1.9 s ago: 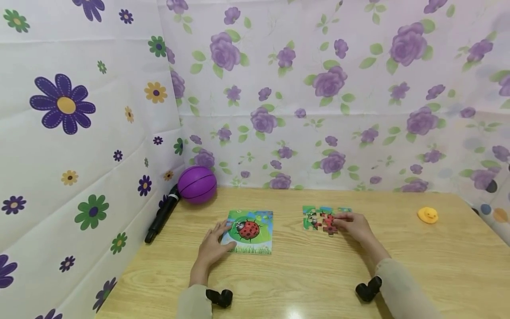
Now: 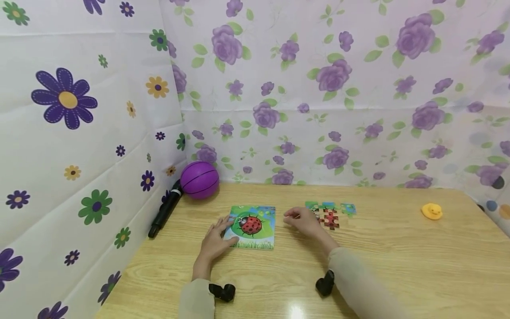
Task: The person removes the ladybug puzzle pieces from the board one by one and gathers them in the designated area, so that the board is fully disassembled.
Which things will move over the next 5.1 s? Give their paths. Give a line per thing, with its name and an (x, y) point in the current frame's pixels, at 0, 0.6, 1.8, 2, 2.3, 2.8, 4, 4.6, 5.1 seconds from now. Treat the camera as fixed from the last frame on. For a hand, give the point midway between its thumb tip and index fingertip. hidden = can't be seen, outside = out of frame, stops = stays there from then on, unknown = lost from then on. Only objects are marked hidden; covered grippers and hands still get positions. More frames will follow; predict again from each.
red and green edge puzzle piece: (267, 222) (267, 222) (266, 222) (264, 222) (278, 216) (342, 213) (348, 222) stops
right hand: (281, 215) (264, 223) (266, 223) (267, 222) (281, 212) (342, 207) (349, 218) (309, 214) (244, 225)

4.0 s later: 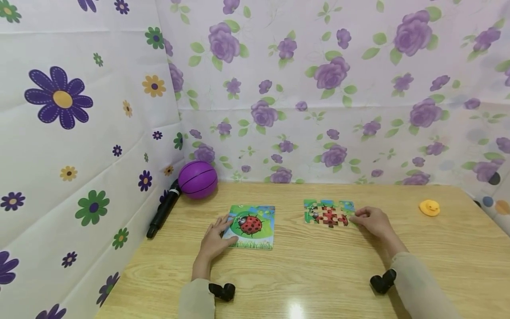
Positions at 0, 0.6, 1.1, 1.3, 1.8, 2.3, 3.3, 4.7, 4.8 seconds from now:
pale blue and green edge puzzle piece: (233, 230) (233, 230) (233, 230) (233, 230) (233, 230) (232, 231) (257, 228) (314, 232) (314, 232)
right hand: (347, 216) (308, 212) (243, 224) (237, 228) (234, 234) (235, 232) (260, 221) (313, 224) (313, 225)

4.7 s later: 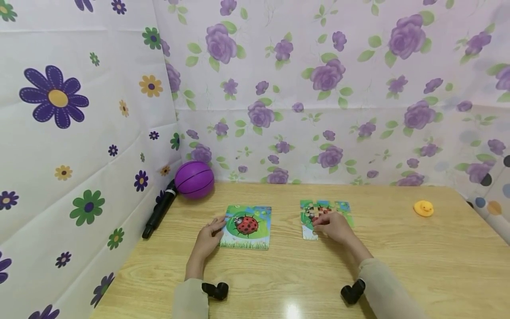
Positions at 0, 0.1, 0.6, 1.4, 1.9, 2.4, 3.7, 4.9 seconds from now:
green and white inner puzzle piece: (241, 234) (241, 234) (241, 234) (241, 234) (241, 234) (241, 234) (263, 229) (326, 233)
right hand: (309, 225) (309, 225) (309, 227) (302, 221) (265, 224) (244, 232) (266, 221) (326, 224)

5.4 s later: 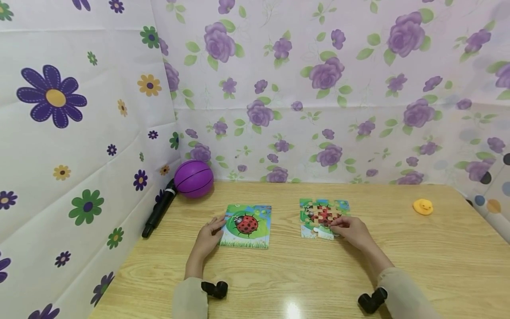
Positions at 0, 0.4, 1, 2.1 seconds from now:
right hand: (326, 225) (327, 227) (326, 224) (261, 229)

